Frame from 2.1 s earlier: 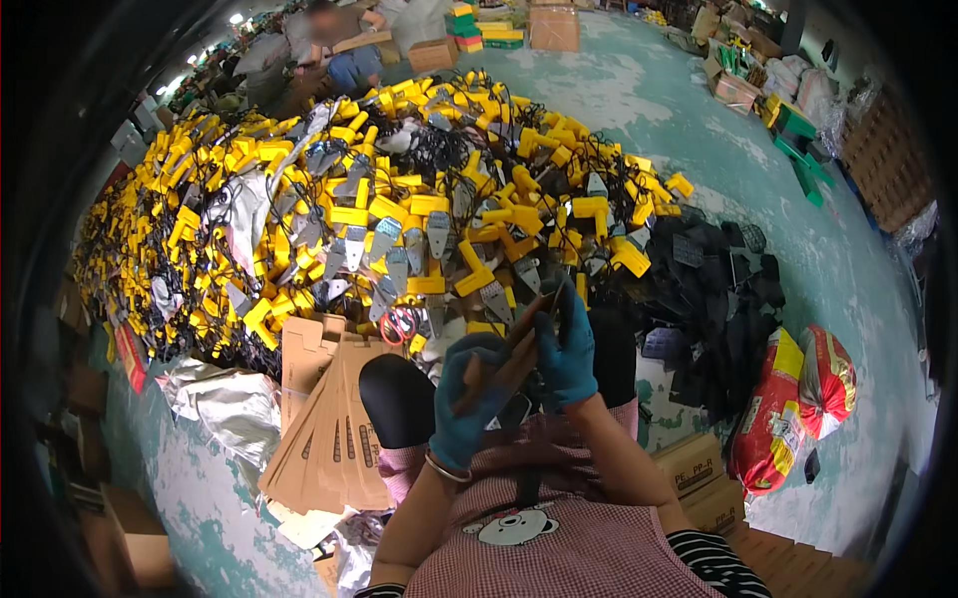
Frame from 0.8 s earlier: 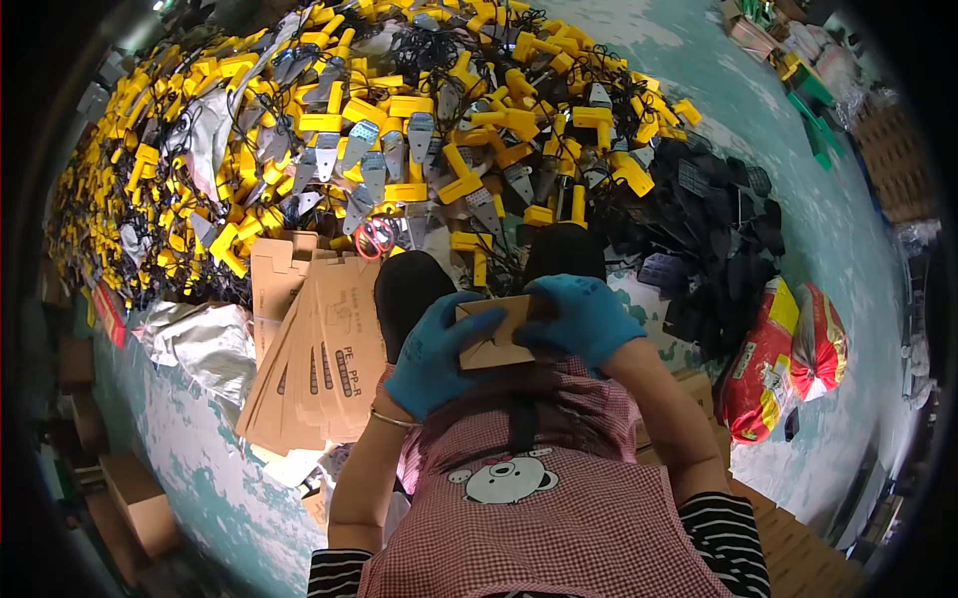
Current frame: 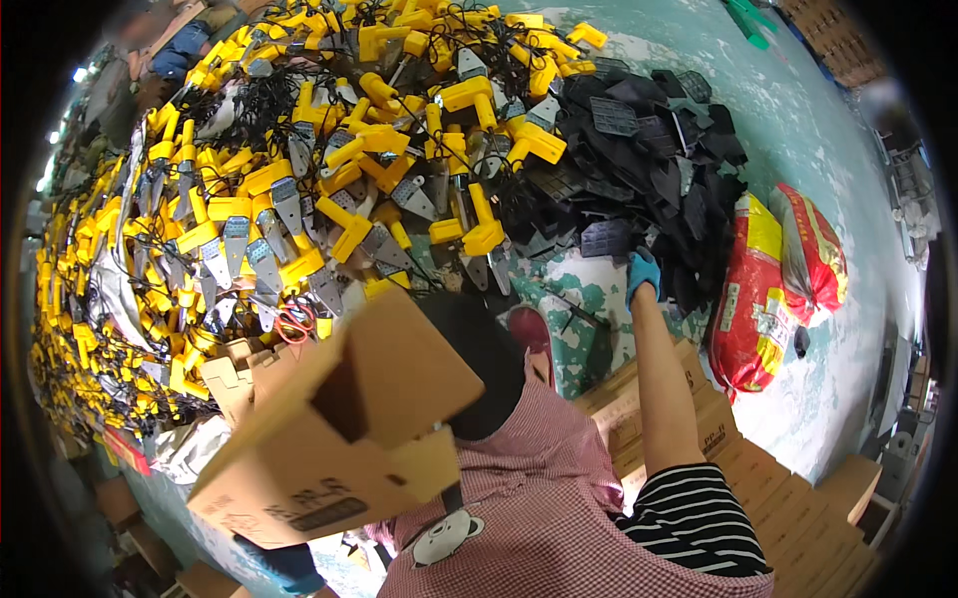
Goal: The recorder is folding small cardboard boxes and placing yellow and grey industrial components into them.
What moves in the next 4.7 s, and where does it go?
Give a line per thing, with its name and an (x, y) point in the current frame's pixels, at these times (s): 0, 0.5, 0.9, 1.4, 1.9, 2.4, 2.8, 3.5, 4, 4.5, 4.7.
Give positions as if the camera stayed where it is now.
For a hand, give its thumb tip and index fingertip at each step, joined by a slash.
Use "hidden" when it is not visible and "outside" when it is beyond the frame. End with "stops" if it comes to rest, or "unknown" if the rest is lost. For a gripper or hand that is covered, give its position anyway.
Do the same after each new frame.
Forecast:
brown cardboard box: (337, 426) (367, 412) (394, 374) (381, 420) (368, 396) (378, 412) (337, 406) (379, 415) (425, 352) (335, 450) (348, 407)
black metal stand: (606, 239) (605, 266) (539, 310) hidden hidden hidden hidden hidden hidden hidden hidden
yellow and grey pipe welder: hidden hidden hidden (384, 80) (385, 108) (493, 215) (558, 240) (533, 393) (366, 391) hidden hidden
left hand: (243, 528)/(244, 492) (321, 441)/(282, 381) (365, 397)/(341, 338) (368, 452)/(331, 397) (367, 440)/(329, 383) (356, 448)/(327, 386) (310, 429)/(293, 377) (393, 420)/(349, 335) (397, 403)/(324, 351) (361, 461)/(266, 441) (396, 487)/(339, 463)
right hand: (648, 249)/(647, 243) (646, 271)/(653, 264) (596, 287)/(597, 250) (451, 115)/(457, 103) (496, 171)/(504, 171) (528, 248)/(523, 216) (620, 221)/(616, 217) (650, 251)/(617, 254) (638, 342)/(563, 357) (393, 481)/(381, 469) (451, 429)/(430, 414)

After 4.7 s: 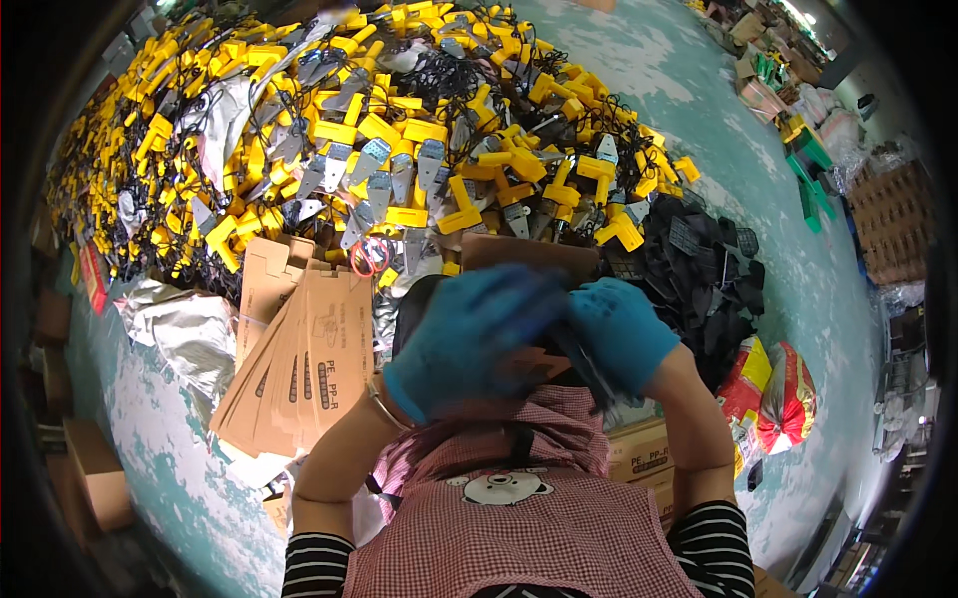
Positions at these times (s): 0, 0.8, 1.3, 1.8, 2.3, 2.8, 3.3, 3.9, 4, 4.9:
brown cardboard box: (524, 292) (517, 312) (513, 322) (520, 313) (535, 321) (534, 346) (513, 335) (520, 344) (520, 350) (556, 373)
small clear bag of parts: hidden hidden hidden (327, 373) (524, 318) hidden hidden hidden hidden hidden
left hand: (539, 363)/(558, 301) (350, 365)/(348, 341) (405, 448)/(396, 446) (324, 392)/(319, 389) (483, 332)/(479, 285) (475, 361)/(481, 321) (475, 361)/(473, 321) (478, 389)/(484, 366) (485, 381)/(494, 352) (532, 335)/(530, 325)
right hand: (570, 347)/(560, 331) (576, 376)/(574, 345) (604, 362)/(590, 321) (554, 373)/(560, 338) (586, 322)/(598, 275) (580, 350)/(573, 323) (552, 350)/(539, 309) (545, 406)/(540, 396) (530, 413)/(531, 398) (536, 397)/(548, 402)

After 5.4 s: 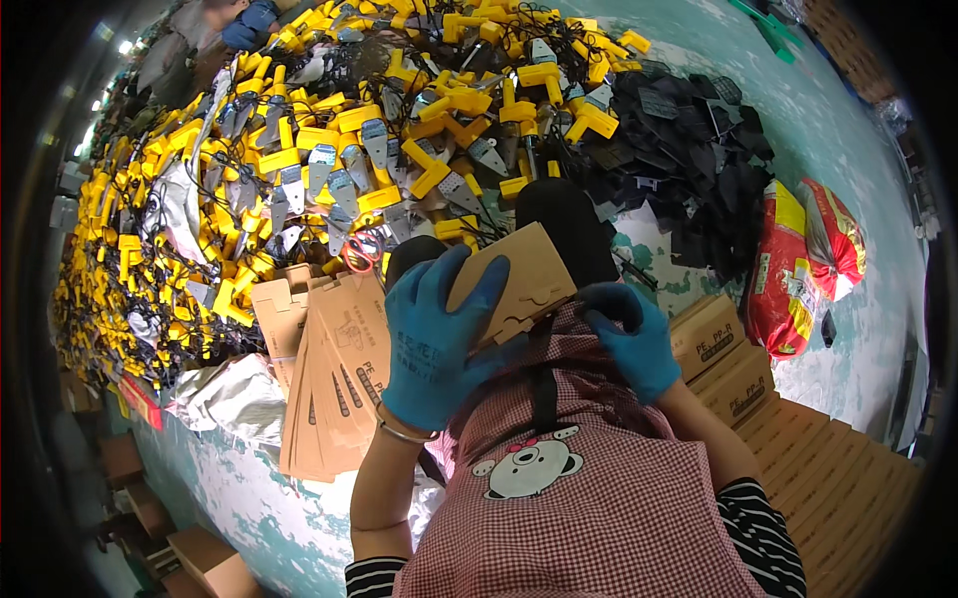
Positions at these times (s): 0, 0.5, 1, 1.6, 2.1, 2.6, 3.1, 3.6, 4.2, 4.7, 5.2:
brown cardboard box: (512, 287) (493, 244) (722, 339) (715, 333) stops
brown cardboard box: (356, 344) (356, 344) (356, 344) (374, 356) (365, 368) (421, 196) (451, 286) (492, 293) (504, 304) (363, 294) (423, 337)
left hand: (517, 341)/(500, 264) (436, 322)/(438, 209) (376, 229)/(376, 196) (347, 343)/(323, 344) (332, 359)/(307, 352) (400, 284)/(372, 229) (385, 281)/(375, 259) (461, 293)/(437, 241) (497, 348)/(464, 277) (273, 384)/(262, 355) (285, 395)/(266, 384)
right hand: (585, 322)/(587, 286) (546, 330)/(576, 179) (753, 331)/(754, 329) (705, 341)/(724, 325) (711, 277)/(718, 264) (450, 148)/(458, 55) (507, 259)/(498, 206) (523, 283)/(518, 216) (506, 294)/(501, 246) (649, 155)/(633, 140) (632, 216)/(634, 204)

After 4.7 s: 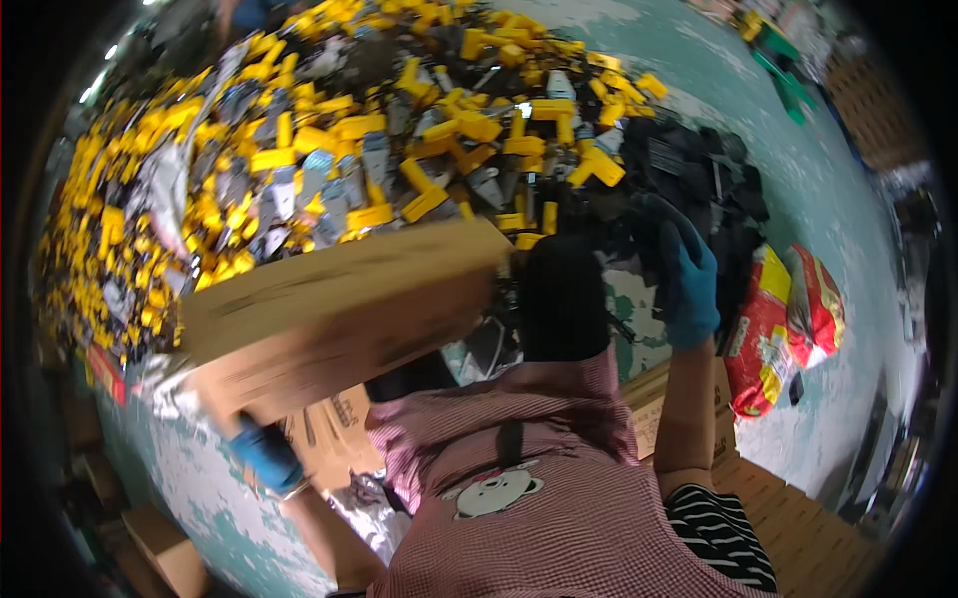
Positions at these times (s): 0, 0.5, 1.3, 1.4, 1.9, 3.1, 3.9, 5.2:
brown cardboard box: (344, 321) (400, 370) (434, 339) (448, 335) (455, 353) (431, 343) (426, 331) (514, 314)
black metal stand: hidden (604, 261) (589, 238) (506, 267) (487, 309) hidden hidden hidden
yellow and grey pipe welder: (554, 109) (554, 109) (554, 109) (554, 109) (565, 113) (736, 83) (712, 268) (569, 355)
left hand: (249, 410)/(238, 375) (260, 420)/(239, 403) (414, 340)/(408, 282) (409, 349)/(397, 287) (419, 369)/(397, 310) (671, 343)/(661, 333) (396, 268)/(366, 197) (469, 344)/(487, 282)
right hand: (659, 234)/(645, 212) (620, 264)/(624, 252) (608, 298)/(620, 266) (566, 328)/(549, 306) (561, 127)/(573, 135) (713, 119)/(715, 114) (775, 287)/(781, 251) (739, 270)/(725, 260)

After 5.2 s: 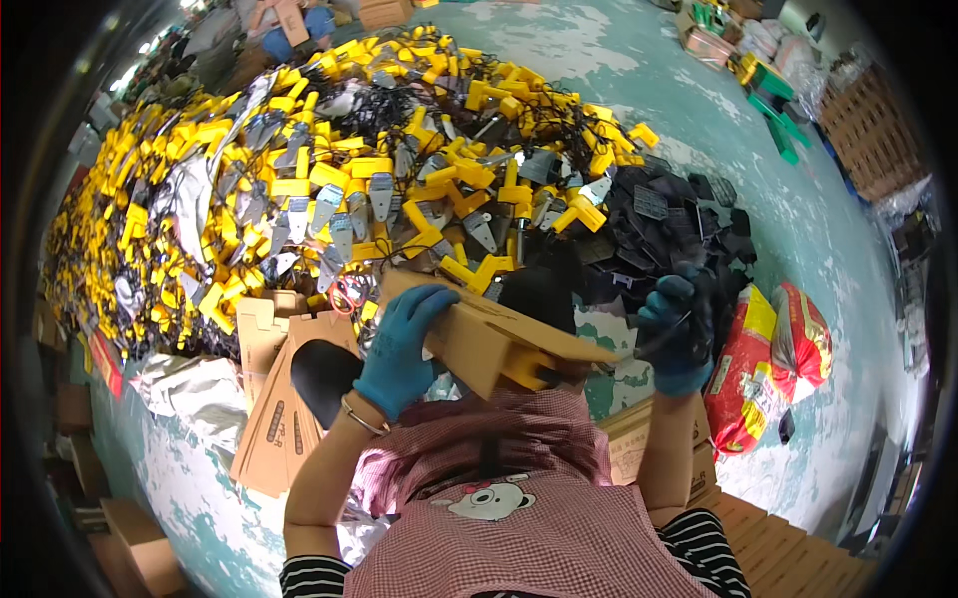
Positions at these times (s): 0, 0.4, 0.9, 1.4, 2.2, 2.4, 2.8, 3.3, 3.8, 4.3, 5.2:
brown cardboard box: (486, 336) (445, 331) (447, 292) (476, 280) (512, 348) (503, 341) (475, 326) (470, 321) (456, 324) (474, 320) (460, 330)
left hand: (444, 358)/(459, 301) (449, 394)/(402, 340) (487, 349)/(488, 300) (474, 331)/(462, 310) (433, 464)/(433, 461) (435, 493)/(435, 490) (374, 501)/(375, 502) (298, 363)/(288, 358) (450, 346)/(451, 307) (465, 380)/(444, 350) (403, 349)/(405, 316)
right hand: (691, 294)/(676, 285) (494, 347)/(473, 327) (492, 324)/(476, 299) (491, 367)/(467, 312) (519, 366)/(513, 356) (520, 358)/(502, 350) (508, 356)/(484, 345) (542, 348)/(522, 338) (512, 348)/(500, 320) (565, 280)/(558, 244) (515, 287)/(500, 281)

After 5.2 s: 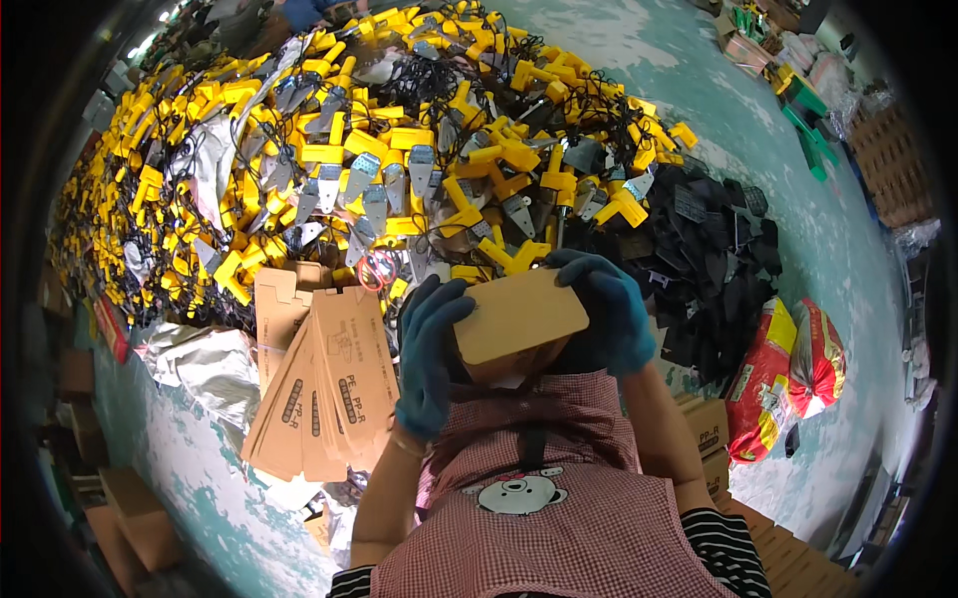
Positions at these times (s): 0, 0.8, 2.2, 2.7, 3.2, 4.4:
brown cardboard box: (518, 321) (490, 319) (541, 353) (538, 354) (721, 352) (691, 445)
left hand: (464, 342)/(464, 304) (449, 337)/(449, 317) (524, 325)/(517, 312) (526, 387)/(528, 340) (336, 303)/(324, 277) (355, 385)/(325, 369)
right hand: (589, 283)/(573, 275) (531, 329)/(506, 290) (533, 388)/(549, 390) (570, 378)/(596, 328) (779, 369)/(759, 348) (716, 469)/(743, 457)

